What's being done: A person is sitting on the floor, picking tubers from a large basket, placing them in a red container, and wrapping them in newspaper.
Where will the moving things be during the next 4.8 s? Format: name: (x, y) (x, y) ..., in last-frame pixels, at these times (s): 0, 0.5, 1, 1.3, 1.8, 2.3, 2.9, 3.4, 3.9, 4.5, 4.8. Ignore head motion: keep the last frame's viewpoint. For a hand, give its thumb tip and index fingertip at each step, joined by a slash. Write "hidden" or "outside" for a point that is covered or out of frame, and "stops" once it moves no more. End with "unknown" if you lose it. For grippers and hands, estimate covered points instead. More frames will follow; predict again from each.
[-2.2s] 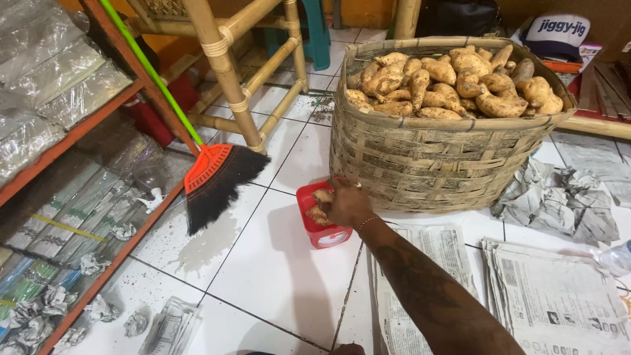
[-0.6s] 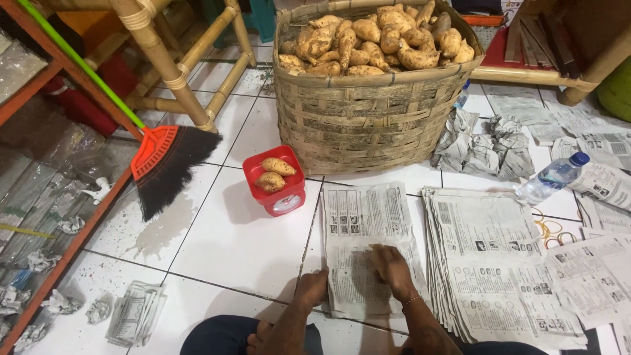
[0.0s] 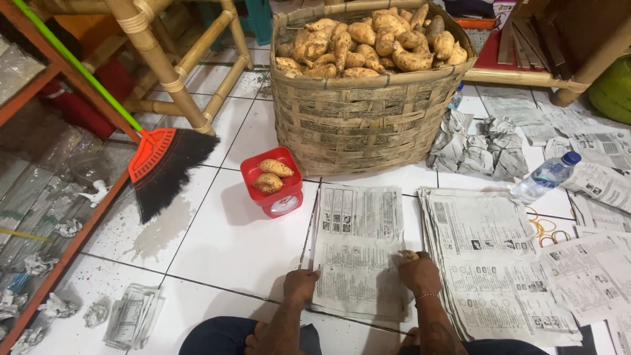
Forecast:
smooth slender sweet potato: (407, 256) (405, 258) (406, 257) (408, 257) (404, 261) (417, 267) (421, 269) (414, 274) stops
left hand: (316, 274)/(314, 277) (308, 270)/(308, 275) (311, 276)/(310, 276) (314, 280)/(308, 277) (300, 269)/(306, 276) (298, 267)/(302, 270) (295, 266)/(299, 267) (289, 257)/(295, 263) (314, 287)/(301, 285) (298, 264)/(298, 269) (308, 277)/(304, 283)
right hand: (406, 260)/(416, 259) (401, 269)/(408, 265) (402, 270)/(410, 258) (401, 271)/(413, 260) (403, 275)/(407, 275) (415, 282)/(419, 280) (417, 285)/(422, 281) (410, 290)/(415, 289) (412, 288)/(418, 286) (408, 287)/(413, 293) (407, 285)/(414, 291)

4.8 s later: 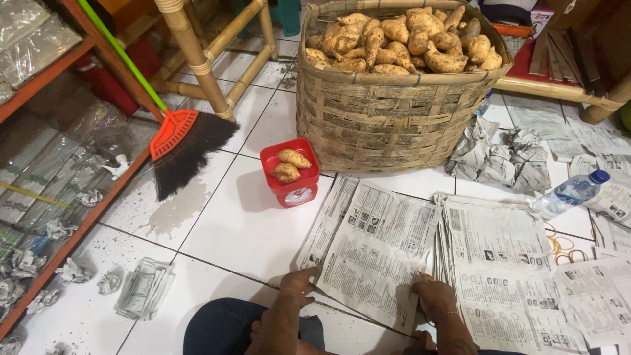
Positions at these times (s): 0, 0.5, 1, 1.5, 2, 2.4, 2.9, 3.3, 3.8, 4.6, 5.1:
smooth slender sweet potato: (424, 277) (439, 266) (372, 272) (376, 268) (352, 251) (349, 248) (345, 250) (338, 248) (344, 252) (350, 251) (349, 250)
dirt-speckled sweet potato: (285, 173) (285, 173) (285, 173) (285, 173) (285, 173) (285, 173) (285, 173) (280, 170) (316, 202) (369, 248) (368, 248)
newspaper wrapping sheets: (374, 254) (367, 263) (359, 260) (359, 260) (364, 261) (363, 254) stops
left hand: (319, 268)/(313, 274) (311, 291)/(303, 287) (302, 270)/(295, 275) (302, 269)/(296, 277) (301, 272)/(296, 279) (299, 269)/(289, 271) (343, 259)/(338, 250) (344, 261)/(335, 239) (345, 265)/(336, 244) (346, 265)/(341, 255) (346, 264)/(343, 244)
right hand: (415, 289)/(422, 295) (428, 269)/(439, 269) (369, 277)/(376, 269) (368, 269)/(379, 265) (346, 254)/(358, 244) (340, 253)/(358, 245) (353, 233)/(361, 232) (282, 174)/(288, 160) (282, 163)/(298, 146) (379, 254)/(382, 250) (374, 257)/(380, 256)

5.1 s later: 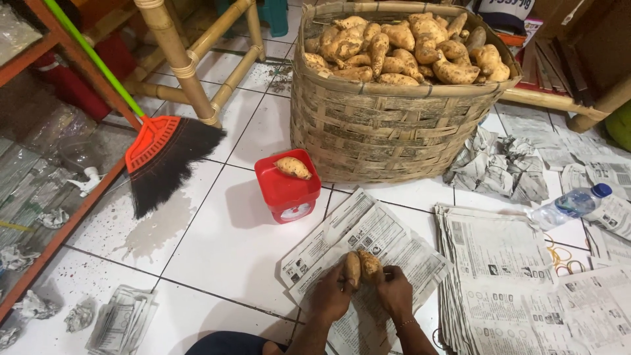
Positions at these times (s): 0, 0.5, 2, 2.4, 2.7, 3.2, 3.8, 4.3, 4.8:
pale tapered sweet potato: (293, 168) (293, 168) (286, 161) (368, 237) (367, 266) (368, 263) (371, 263) (388, 257) (387, 259)
right hand: (378, 275)/(383, 273) (363, 276)/(381, 258) (284, 166)/(297, 157) (360, 244)/(375, 232) (358, 272)/(378, 262) (360, 269)/(380, 265) (364, 268)/(381, 258) (381, 258)/(403, 255) (383, 257)/(393, 256)

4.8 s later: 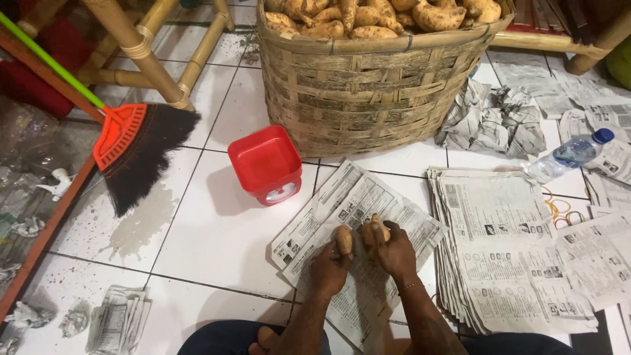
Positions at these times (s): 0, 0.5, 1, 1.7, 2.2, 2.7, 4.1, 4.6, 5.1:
smooth slender sweet potato: (344, 241) (345, 241) (344, 241) (345, 238) (345, 238) (343, 232) (338, 229) (335, 230) hidden
pale tapered sweet potato: (380, 230) (383, 234) (377, 233) (377, 233) (377, 231) (363, 231) (350, 233) (348, 234) hidden
newspaper wrapping sheets: (357, 247) (357, 247) (357, 247) (357, 247) (357, 247) (357, 247) (351, 238) (364, 237) (367, 233)
left hand: (349, 259)/(340, 244) (349, 251)/(341, 250) (347, 253)/(338, 242) (347, 254)/(341, 240) (346, 253)/(341, 240) (344, 254)/(340, 239) (290, 249)/(255, 269) (324, 252)/(313, 248) (351, 247)/(349, 234)
right hand: (374, 228)/(385, 226) (366, 238)/(385, 235) (361, 247)/(381, 232) (358, 246)/(373, 234) (363, 236)/(374, 230) (359, 232)/(368, 228) (337, 244)/(352, 219) (337, 244)/(350, 219) (350, 244)/(357, 217)

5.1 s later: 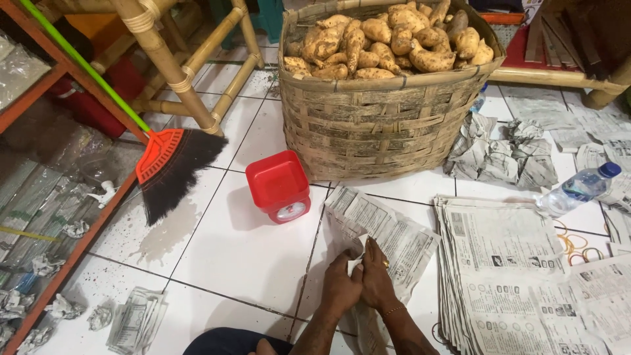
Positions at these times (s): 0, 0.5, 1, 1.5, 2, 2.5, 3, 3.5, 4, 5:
left hand: (357, 270)/(355, 257) (375, 265)/(363, 272) (366, 271)/(363, 271) (371, 268)/(357, 234) (374, 255)/(341, 258) (363, 262)/(328, 253) stops
right hand: (357, 268)/(365, 242) (367, 270)/(370, 252) (376, 253)/(380, 264) (374, 254)/(382, 260) (376, 259)/(376, 270) (369, 265)/(371, 281) (369, 263)/(369, 275) (374, 262)/(383, 259) (403, 251)/(410, 246) (400, 249)/(416, 243)

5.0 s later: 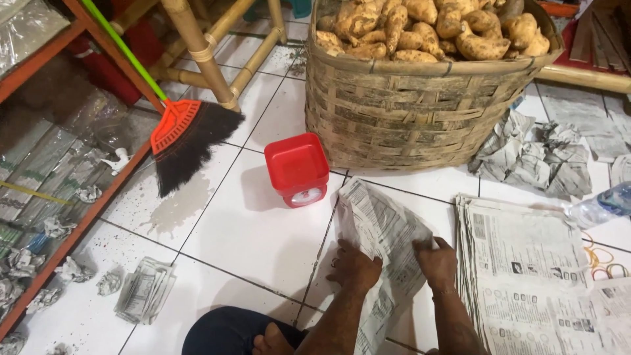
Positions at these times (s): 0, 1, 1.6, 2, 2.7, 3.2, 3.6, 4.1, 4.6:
newspaper wrapping sheets: (383, 258) (378, 258) (365, 259) (363, 261) stops
left hand: (376, 260)/(339, 242) (377, 260)/(339, 241) (371, 265)/(342, 239) (373, 264)/(354, 251) (371, 260)/(357, 248) (370, 256)/(360, 268) (364, 251)/(360, 265) (366, 233)/(354, 243) (351, 234)/(347, 235)
right hand: (415, 246)/(431, 242) (399, 244)/(402, 234) (372, 246)/(374, 235) (371, 237)/(371, 233) (353, 239)/(365, 235) (372, 227)/(373, 235) (363, 227)/(364, 237) (363, 241)/(363, 236) (355, 273)/(366, 242)

